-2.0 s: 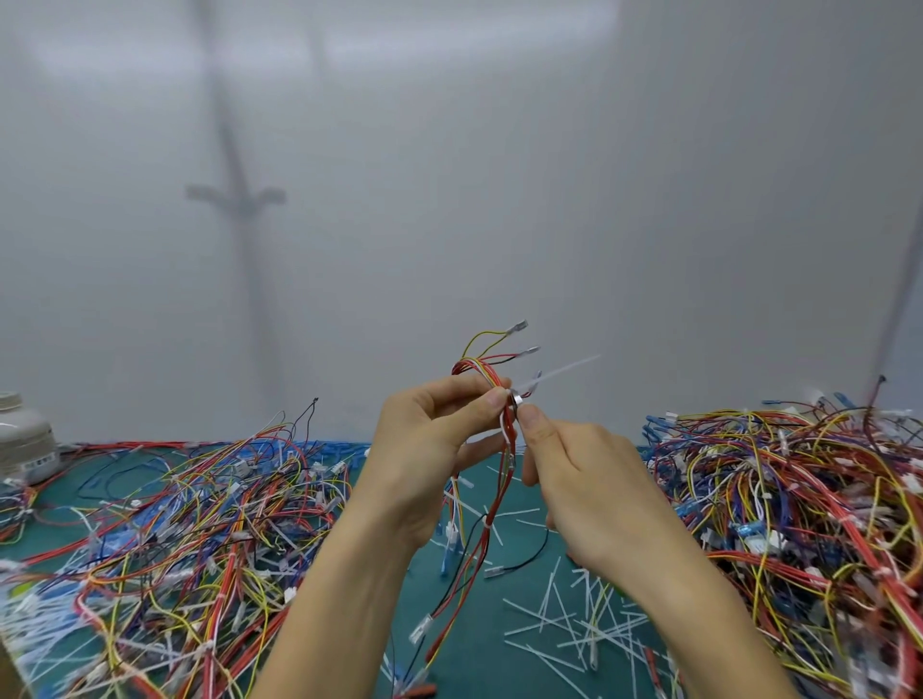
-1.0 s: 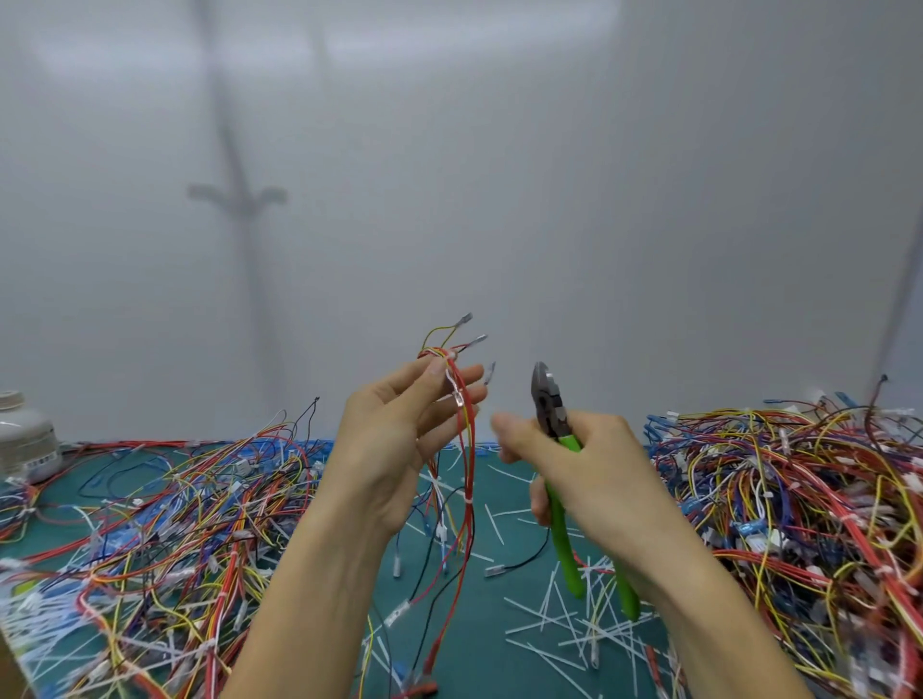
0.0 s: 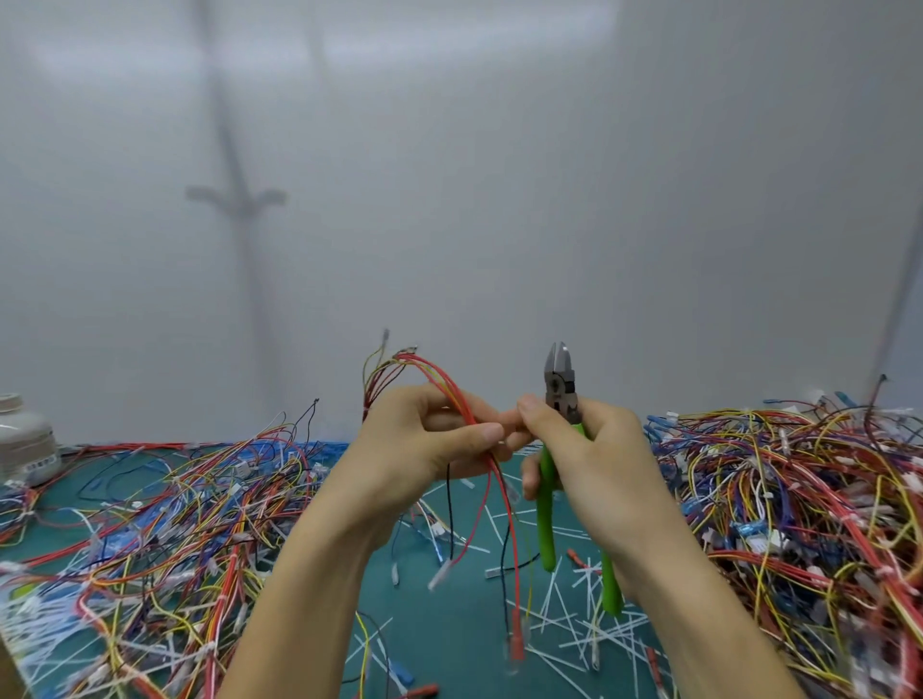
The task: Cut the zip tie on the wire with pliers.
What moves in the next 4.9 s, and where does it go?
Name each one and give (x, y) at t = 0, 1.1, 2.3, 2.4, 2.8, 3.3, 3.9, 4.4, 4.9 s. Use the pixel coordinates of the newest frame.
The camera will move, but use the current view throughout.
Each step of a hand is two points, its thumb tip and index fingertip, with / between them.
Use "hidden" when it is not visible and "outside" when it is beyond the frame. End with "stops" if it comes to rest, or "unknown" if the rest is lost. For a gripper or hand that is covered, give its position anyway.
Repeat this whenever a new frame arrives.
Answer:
green-handled cutting pliers: (565, 425) (491, 427) (638, 566) (635, 568) (628, 578) (552, 604) stops
red and yellow wire harness: (469, 421) (475, 417) (420, 412) (427, 412) (423, 403) (459, 464) (512, 463) (469, 461) (590, 458)
left hand: (498, 433)/(496, 425) (481, 399)/(492, 390) (413, 445)/(440, 407) (421, 445)/(445, 414) (458, 396)/(491, 402) (481, 419)/(498, 416) (461, 408)/(499, 428) (479, 417)/(484, 403) (528, 430)/(531, 457)
right hand: (520, 392)/(502, 429) (483, 425)/(534, 492) (511, 520)/(532, 518) (507, 528)/(528, 524) (500, 544)/(523, 530) (523, 467)/(502, 475) (495, 460)/(481, 461) (579, 442)/(544, 442) (586, 390)/(552, 411)

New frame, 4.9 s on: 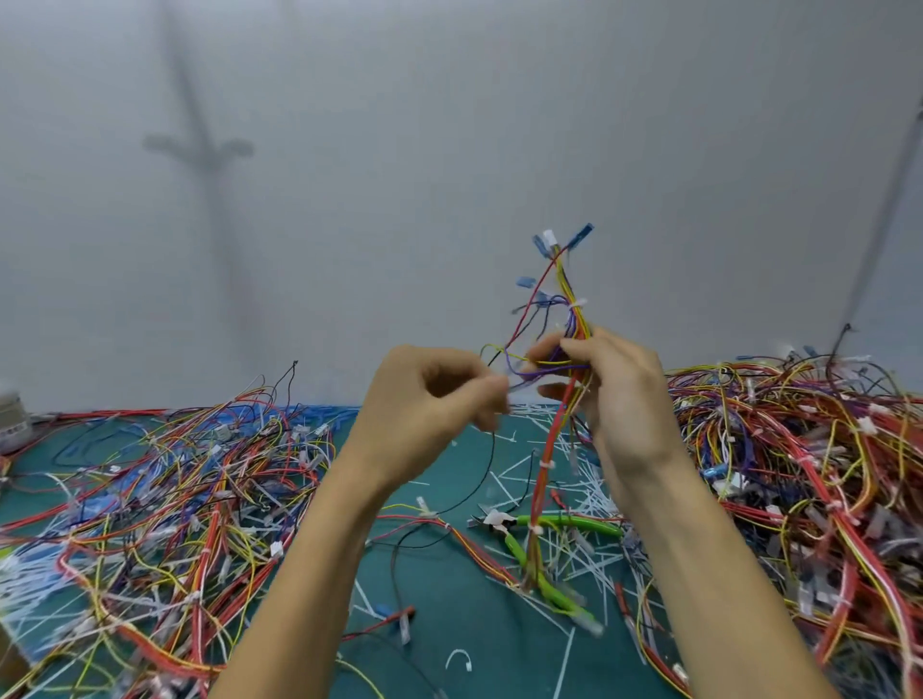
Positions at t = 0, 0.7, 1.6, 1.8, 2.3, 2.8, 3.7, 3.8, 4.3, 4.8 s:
red and yellow wire harness: (565, 404) (544, 383) (591, 389) (576, 380) (481, 390) (472, 381) (431, 344) (427, 345) (430, 333) (462, 309)
left hand: (505, 379)/(507, 405) (489, 301)/(492, 293) (461, 355)/(475, 358) (517, 405)/(516, 378) (492, 375)/(488, 374) (470, 361)/(484, 343) (433, 334)/(394, 265) (426, 334)/(385, 267) (387, 319)/(356, 286) (350, 324)/(350, 306)
right hand: (563, 339)/(527, 357) (530, 320)/(525, 312) (612, 307)/(595, 301) (590, 303)/(583, 297) (551, 324)/(526, 310) (524, 361)/(508, 348) (461, 424)/(460, 391) (452, 456)/(453, 413) (470, 461)/(460, 410) (512, 371)/(500, 365)

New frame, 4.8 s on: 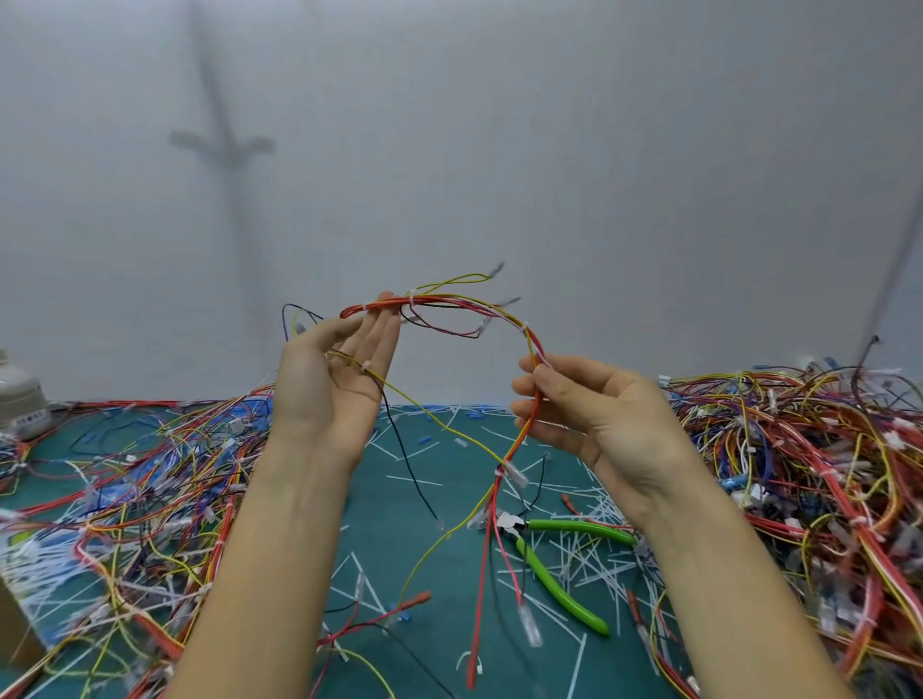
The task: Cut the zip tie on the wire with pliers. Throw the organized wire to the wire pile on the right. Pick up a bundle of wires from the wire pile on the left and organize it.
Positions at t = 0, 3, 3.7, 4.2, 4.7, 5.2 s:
multicolored wire harness: hidden hidden hidden hidden (317, 464) (443, 479)
right hand: (533, 373)/(520, 367) (603, 328)/(602, 300) (526, 400)/(525, 383) (505, 420)/(503, 405) (493, 428)/(490, 421) (474, 429)/(469, 466)

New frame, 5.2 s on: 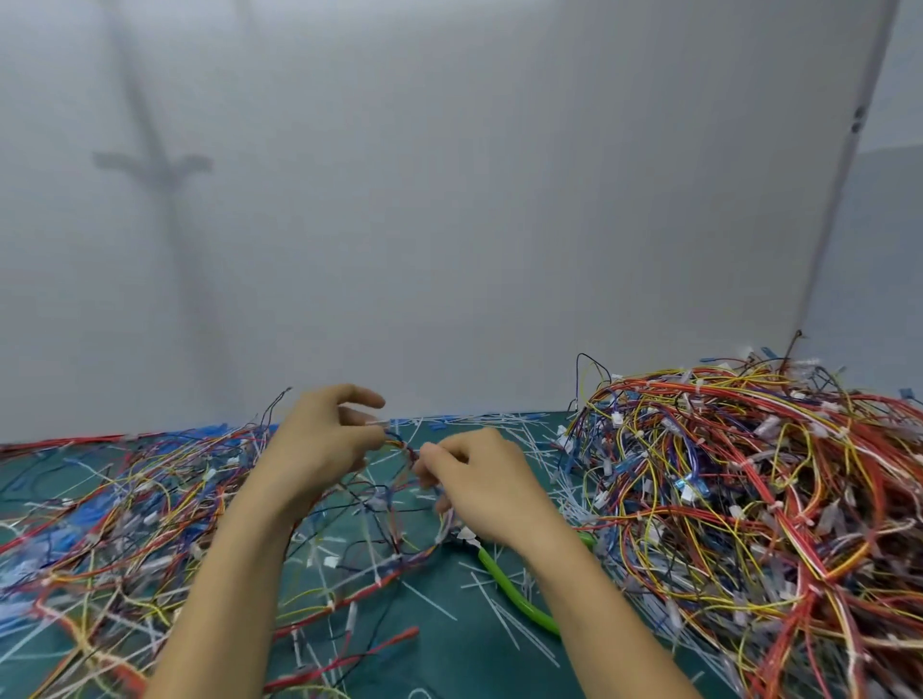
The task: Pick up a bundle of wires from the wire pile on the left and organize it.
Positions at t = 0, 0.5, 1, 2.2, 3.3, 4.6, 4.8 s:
multicolored wire harness: (397, 497) (408, 488) (423, 475) (482, 450) (515, 431) (527, 411) (512, 396)
left hand: (375, 436)/(389, 409) (426, 404)/(418, 400) (425, 424)/(433, 414) (382, 471)/(399, 485) (382, 444)/(381, 432) (490, 504)/(475, 475) (465, 478)/(460, 468)
right hand: (425, 444)/(423, 482) (435, 431)/(424, 440) (444, 407)/(413, 399) (507, 356)/(490, 369) (550, 313)/(529, 318) (578, 310)/(585, 279) (577, 314)/(584, 282)

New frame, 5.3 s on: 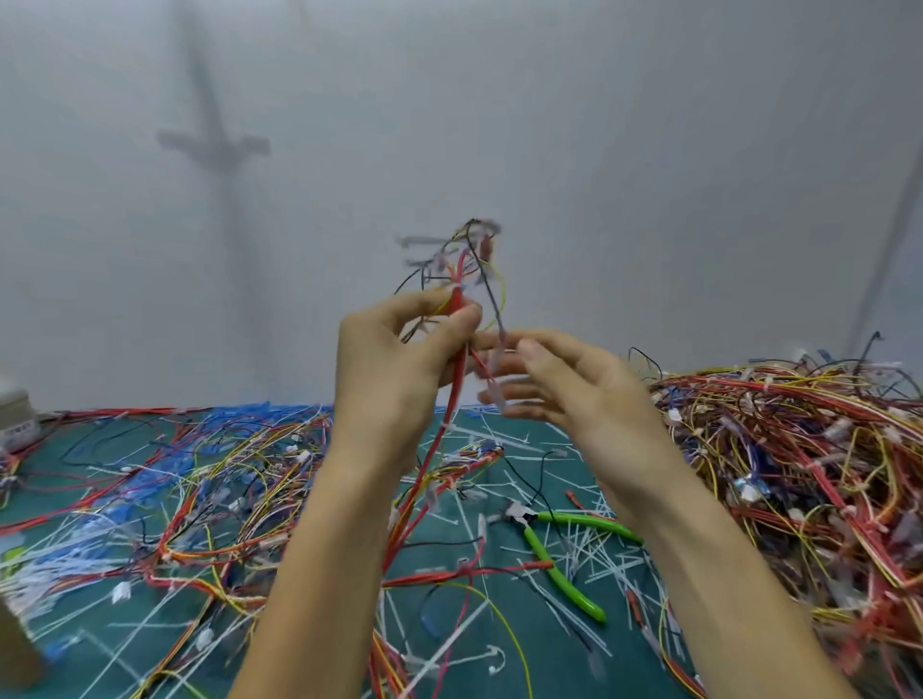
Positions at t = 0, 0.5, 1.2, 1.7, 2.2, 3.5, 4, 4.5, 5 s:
multicolored wire harness: (456, 375) (520, 410) (538, 389) (590, 372) (616, 354) (613, 368) (618, 362) (582, 377) (563, 382)
tangled red wire harness: (447, 483) (447, 483) (510, 540) (420, 428) (413, 405) (394, 496) (345, 490) (335, 460) hidden
left hand: (477, 312)/(474, 304) (525, 380)/(511, 360) (556, 525)/(515, 539) (409, 366)/(400, 374) (387, 324)/(381, 334) (444, 531)/(426, 549) (371, 483)/(341, 503) (490, 471)/(501, 484) (442, 371)/(468, 376)
right hand: (521, 344)/(491, 334) (511, 372)/(500, 370) (543, 325)/(532, 317) (608, 295)/(602, 284) (663, 256)/(653, 241) (631, 290)/(621, 243) (655, 272)/(655, 226) (628, 292)/(605, 262) (568, 313)/(552, 279)

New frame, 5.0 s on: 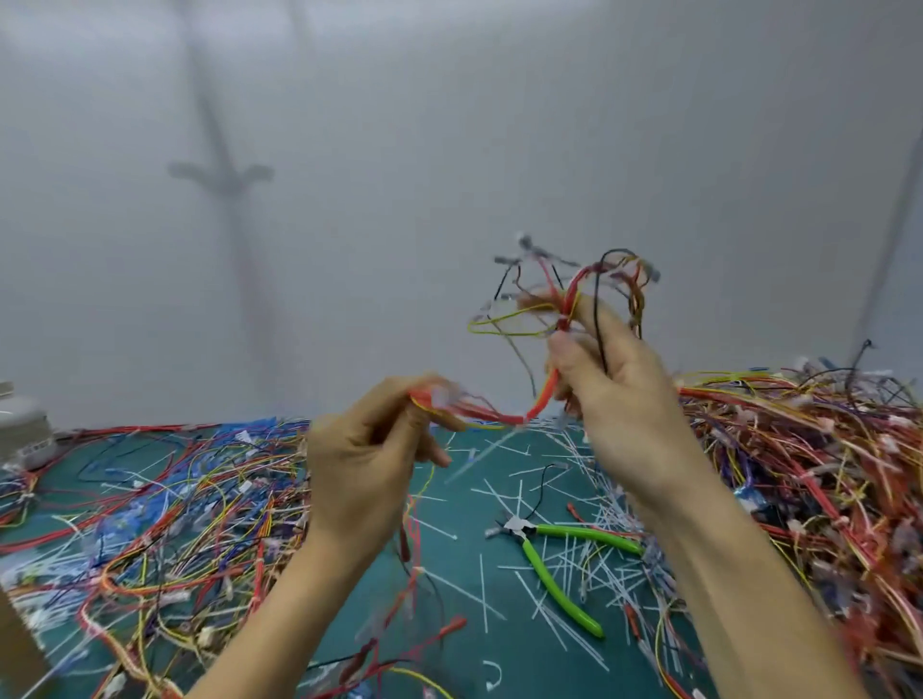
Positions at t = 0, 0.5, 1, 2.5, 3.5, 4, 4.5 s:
multicolored wire harness: (545, 396) (527, 438) (424, 458) (473, 394) (413, 349) (485, 188) (530, 312)
left hand: (428, 388)/(453, 392) (453, 429)/(491, 400) (415, 380)/(400, 345) (487, 402)/(485, 348) (427, 345)/(421, 289) (506, 181)/(478, 126) (489, 233)/(479, 215)
right hand: (550, 329)/(532, 298) (515, 374)/(472, 345) (460, 408)/(455, 414) (530, 433)/(548, 393) (390, 610)/(457, 617) unknown

